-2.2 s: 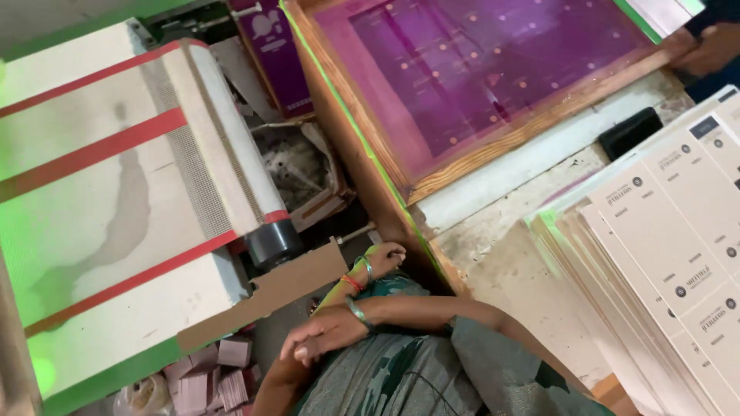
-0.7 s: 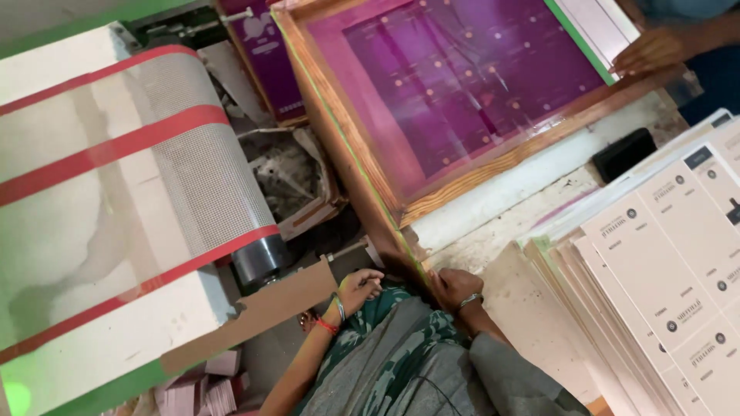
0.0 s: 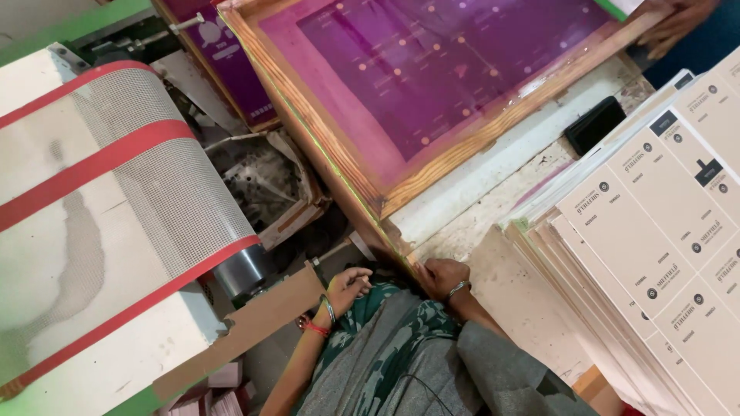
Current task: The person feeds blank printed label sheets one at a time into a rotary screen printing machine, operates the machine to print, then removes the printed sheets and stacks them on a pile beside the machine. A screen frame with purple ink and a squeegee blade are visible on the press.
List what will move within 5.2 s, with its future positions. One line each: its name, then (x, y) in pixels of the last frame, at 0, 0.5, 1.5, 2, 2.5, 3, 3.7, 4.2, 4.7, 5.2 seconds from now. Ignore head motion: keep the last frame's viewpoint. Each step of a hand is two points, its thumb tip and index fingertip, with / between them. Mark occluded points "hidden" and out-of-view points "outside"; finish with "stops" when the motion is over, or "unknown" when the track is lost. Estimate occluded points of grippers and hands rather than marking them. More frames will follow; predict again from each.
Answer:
beige printed label sheet: hidden (439, 60) (305, 145) (161, 280) (28, 285) outside outside outside hidden hidden
left hand: (365, 277)/(370, 273) (353, 281)/(358, 276) (274, 268)/(275, 261) (212, 315)/(218, 303) (86, 361)/(105, 342) (144, 387)/(152, 368) (273, 292)/(281, 283) (296, 289)/(305, 281) (321, 284)/(329, 276) (338, 280)/(344, 271)
right hand: (418, 264)/(429, 273) (429, 160)/(428, 164) (370, 209)/(362, 211) (406, 213)/(406, 189) (307, 212)/(307, 195) (196, 236)/(201, 237) (385, 276)/(398, 277) (405, 277)/(418, 283) (411, 275)/(423, 281) (414, 277)/(426, 283)

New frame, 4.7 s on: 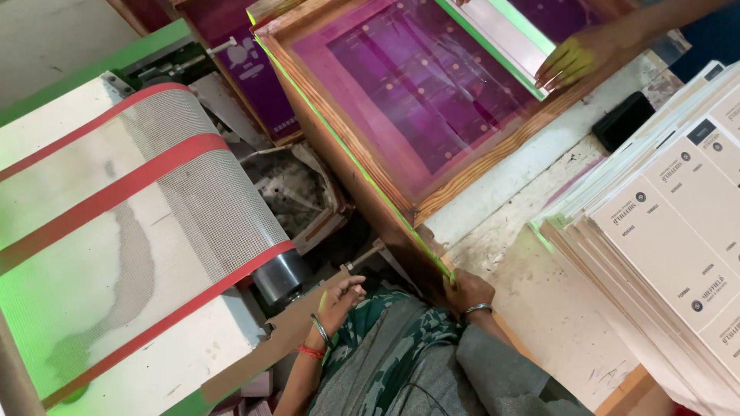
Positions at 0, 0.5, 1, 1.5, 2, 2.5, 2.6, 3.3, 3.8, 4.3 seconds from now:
beige printed label sheet: hidden hidden hidden (472, 49) (400, 84) (338, 158) (337, 169) (156, 235) (36, 278) (36, 278)
left hand: (356, 288)/(363, 280) (372, 283)/(377, 274) (367, 282)/(372, 274) (349, 292)/(353, 282) (357, 252)/(357, 240) (307, 285)/(307, 272) (304, 292)/(305, 281) (168, 373)/(166, 356) (212, 377)/(210, 360) (295, 301)/(303, 289)
right hand: (444, 275)/(456, 281) (448, 277)/(460, 283) (464, 236)/(461, 240) (455, 160)/(455, 168) (392, 175)/(401, 184) (414, 213)/(412, 215) (453, 200)/(452, 197) (295, 226)/(301, 201) (254, 267)/(254, 264) (430, 263)/(443, 246)

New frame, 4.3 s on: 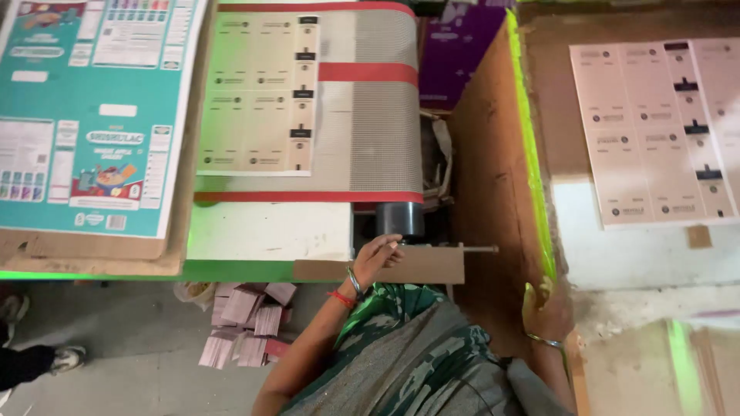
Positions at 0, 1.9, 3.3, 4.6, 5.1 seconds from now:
beige printed label sheet: (664, 131) hidden hidden (657, 139) (547, 162)
left hand: (391, 245)/(398, 239) (447, 279)/(450, 278) (477, 286)/(479, 283) (474, 232)/(467, 216) (370, 249)/(368, 235)

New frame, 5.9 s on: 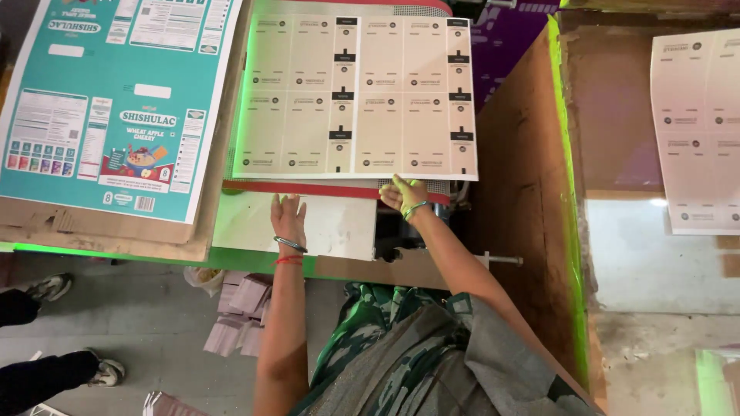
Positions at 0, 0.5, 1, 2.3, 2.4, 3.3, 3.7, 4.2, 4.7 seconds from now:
beige printed label sheet: (356, 96) (319, 85) (319, 85) hidden hidden hidden hidden hidden hidden
left hand: (289, 199)/(277, 193) (361, 231)/(367, 221) (464, 266)/(469, 261) (491, 292)/(493, 286) (491, 292)/(493, 286) (485, 292)/(488, 285) stops
right hand: (398, 176)/(397, 182) (498, 271)/(496, 269) (551, 335)/(607, 331) (546, 331)/(591, 328) stops

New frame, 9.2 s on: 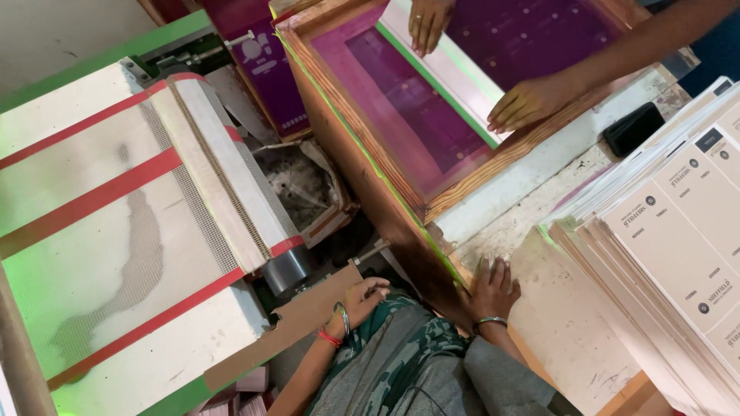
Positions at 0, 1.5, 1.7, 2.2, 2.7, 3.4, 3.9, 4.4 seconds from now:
beige printed label sheet: hidden (486, 66) (478, 58) (475, 51) (381, 146) (184, 230) (25, 292) (25, 292)
left hand: (384, 292)/(387, 283) (389, 283)/(390, 274) (377, 287)/(377, 277) (384, 260)/(381, 246) (339, 276)/(337, 268) (169, 330)/(167, 321) (219, 350)/(203, 340) (319, 308)/(322, 294)
right hand: (458, 285)/(487, 258) (482, 189)/(478, 193) (471, 162)/(470, 169) (432, 145)/(441, 155) (437, 210)/(432, 209) (325, 218)/(327, 198) (269, 262)/(270, 263) (405, 283)/(407, 275)

